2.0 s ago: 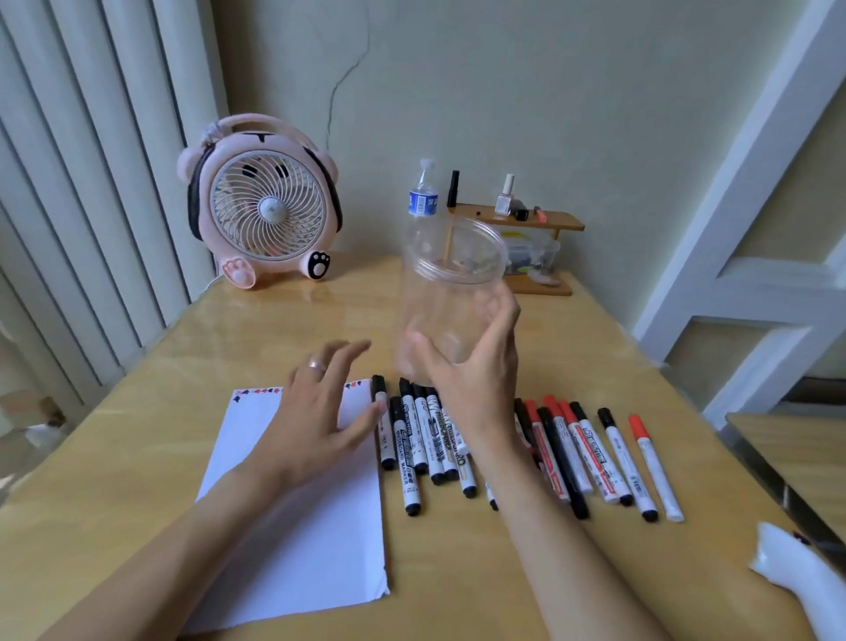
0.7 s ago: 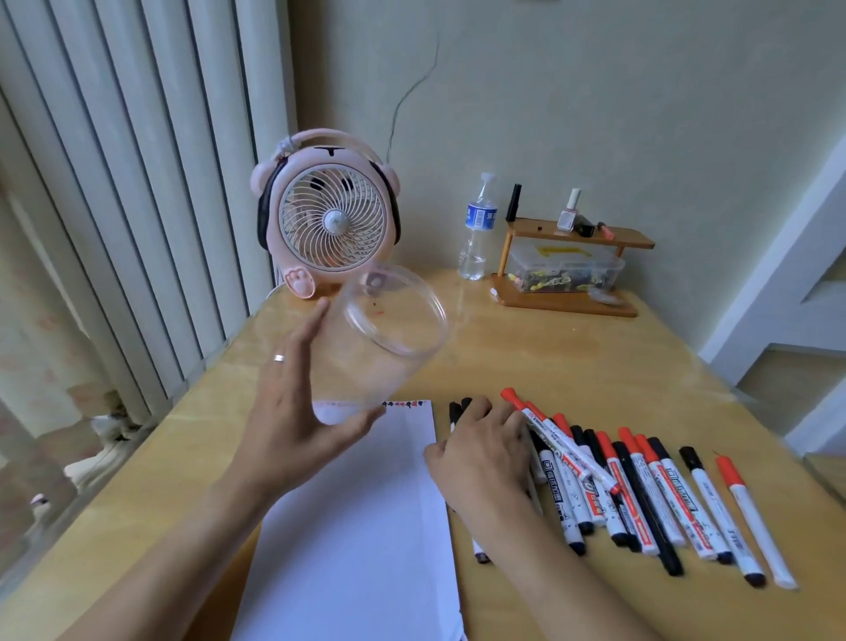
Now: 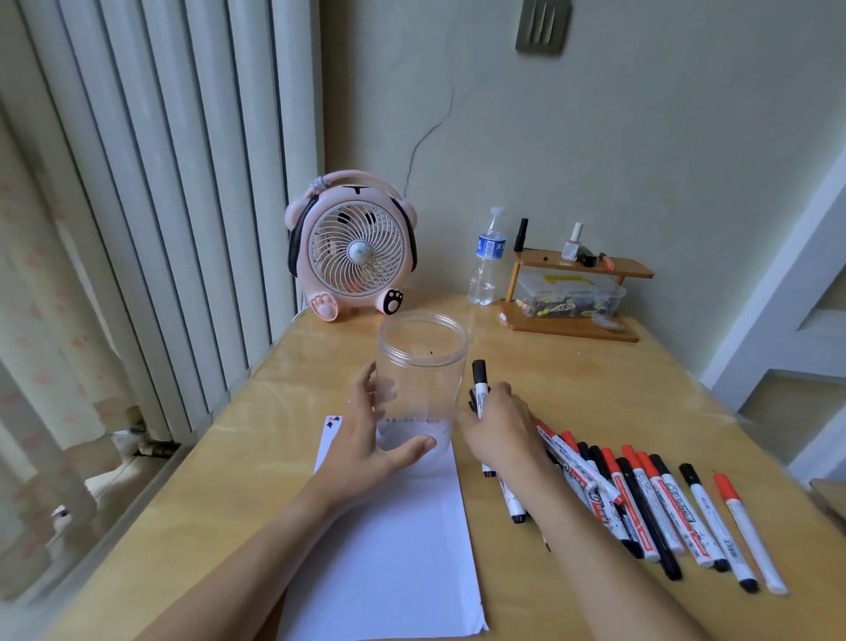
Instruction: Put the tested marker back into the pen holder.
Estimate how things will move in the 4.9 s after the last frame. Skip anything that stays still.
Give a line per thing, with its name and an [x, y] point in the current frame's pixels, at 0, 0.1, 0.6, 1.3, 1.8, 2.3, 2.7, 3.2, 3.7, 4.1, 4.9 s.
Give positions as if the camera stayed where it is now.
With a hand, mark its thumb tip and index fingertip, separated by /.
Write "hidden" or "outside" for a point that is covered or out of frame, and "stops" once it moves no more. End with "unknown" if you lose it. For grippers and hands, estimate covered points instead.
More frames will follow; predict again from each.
clear plastic jar: [419, 383] [419, 384] [429, 386] [424, 396] [428, 392] [429, 387] [426, 391] [428, 391] [427, 401] [423, 409] [427, 401]
bunch of black-capped markers: [485, 423] [497, 410] [508, 243] [426, 372] [427, 407] [429, 405] [425, 405] [427, 409] [424, 419] [417, 428] [416, 428]
bunch of red and black markers: [579, 473] [579, 473] [579, 473] [579, 473] [579, 473] [553, 463] [535, 453] [549, 386] [472, 267] [433, 318] [472, 281]
right hand: [468, 405]/[490, 408] [470, 379]/[492, 381] [487, 207]/[516, 204] [406, 335]/[423, 342] [487, 338]/[487, 336] [512, 445]/[554, 429] [526, 452]/[548, 424] [528, 364]/[525, 366] [451, 244]/[463, 247] [415, 313]/[430, 327] [437, 271]/[460, 288]

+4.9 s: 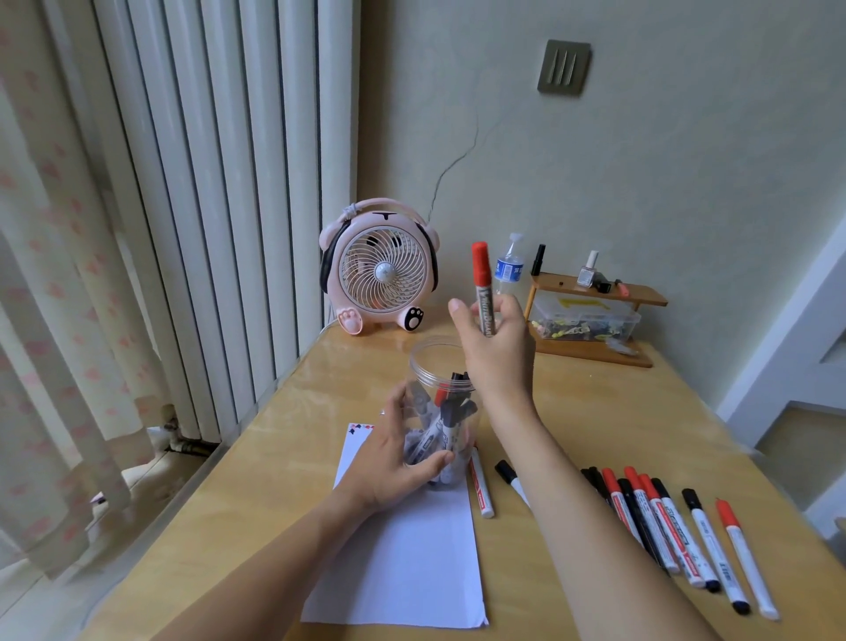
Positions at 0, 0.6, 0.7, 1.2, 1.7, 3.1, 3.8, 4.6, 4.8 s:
clear plastic jar: [442, 414] [440, 417] [439, 416] [441, 414] [449, 411] [459, 412] stops
bunch of red and black markers: [485, 311] [446, 335] [449, 340] [428, 422] [433, 422] [443, 422] [439, 421] hidden hidden
bunch of red and black markers: [510, 482] [510, 482] [510, 482] [510, 482] [510, 482] [590, 313] [465, 338] [464, 408] [465, 412]
left hand: [448, 451]/[412, 383] [447, 449]/[413, 384] [447, 449]/[414, 383] [449, 453]/[408, 378] [464, 453]/[407, 372] [477, 447]/[427, 387] [477, 447]/[431, 389] [480, 451]/[425, 388] [480, 452]/[424, 390]
right hand: [456, 299]/[475, 314] [428, 338]/[449, 332] [431, 344]/[458, 347] [438, 353]/[448, 341] [517, 339]/[508, 341] [564, 275]/[575, 282] [434, 312]/[449, 324] [452, 349]/[453, 349] [445, 348]/[473, 311]

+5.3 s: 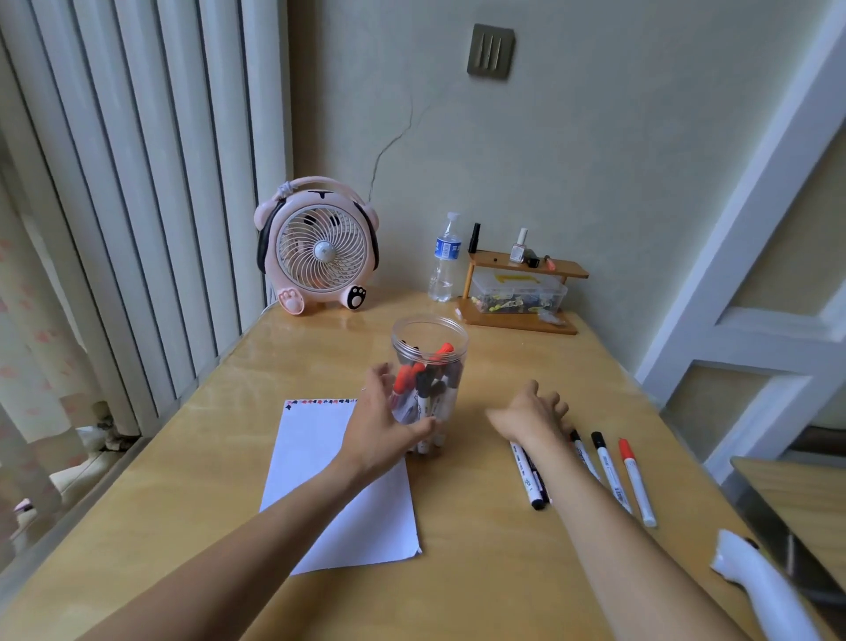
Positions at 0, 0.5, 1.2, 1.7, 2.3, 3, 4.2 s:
clear plastic jar: [426, 386] [446, 392] stops
bunch of red and black markers: [534, 465] [531, 461] [525, 464] [547, 326] [457, 316] [452, 324] [447, 376]
left hand: [435, 421]/[394, 368] [458, 428]/[419, 379] stops
right hand: [483, 408]/[530, 392] [492, 431]/[543, 415] [499, 449]/[524, 431] [523, 299]/[537, 297] [429, 291]/[444, 279] [426, 288]/[441, 284] [423, 297]/[466, 277]

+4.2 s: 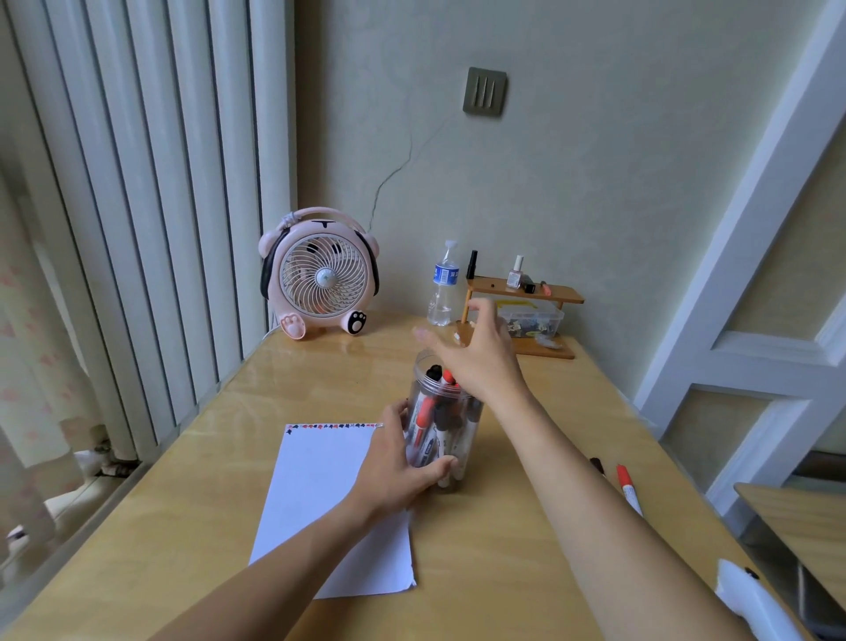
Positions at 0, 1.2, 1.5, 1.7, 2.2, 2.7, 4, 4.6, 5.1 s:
clear plastic jar: [444, 423] [502, 437] [502, 437] [502, 438] [491, 442] stops
bunch of red and black markers: [444, 403] [507, 418] [508, 419] [508, 420] [496, 424] hidden hidden hidden hidden
bunch of red and black markers: [619, 481] [589, 503] [582, 503] [579, 505] [605, 347] [514, 358] [501, 415] [501, 423] [501, 427]
left hand: [453, 458]/[414, 404] [511, 483]/[475, 426] [512, 486]/[476, 423] [511, 485]/[477, 423] [494, 486]/[467, 424] stops
right hand: [422, 325]/[463, 305] [541, 470]/[592, 463] [556, 477]/[577, 464] [553, 483]/[568, 467] [581, 306]/[590, 306] [480, 314]/[498, 318] [465, 368]/[473, 337] [504, 359]/[513, 396] [496, 396]/[493, 398]

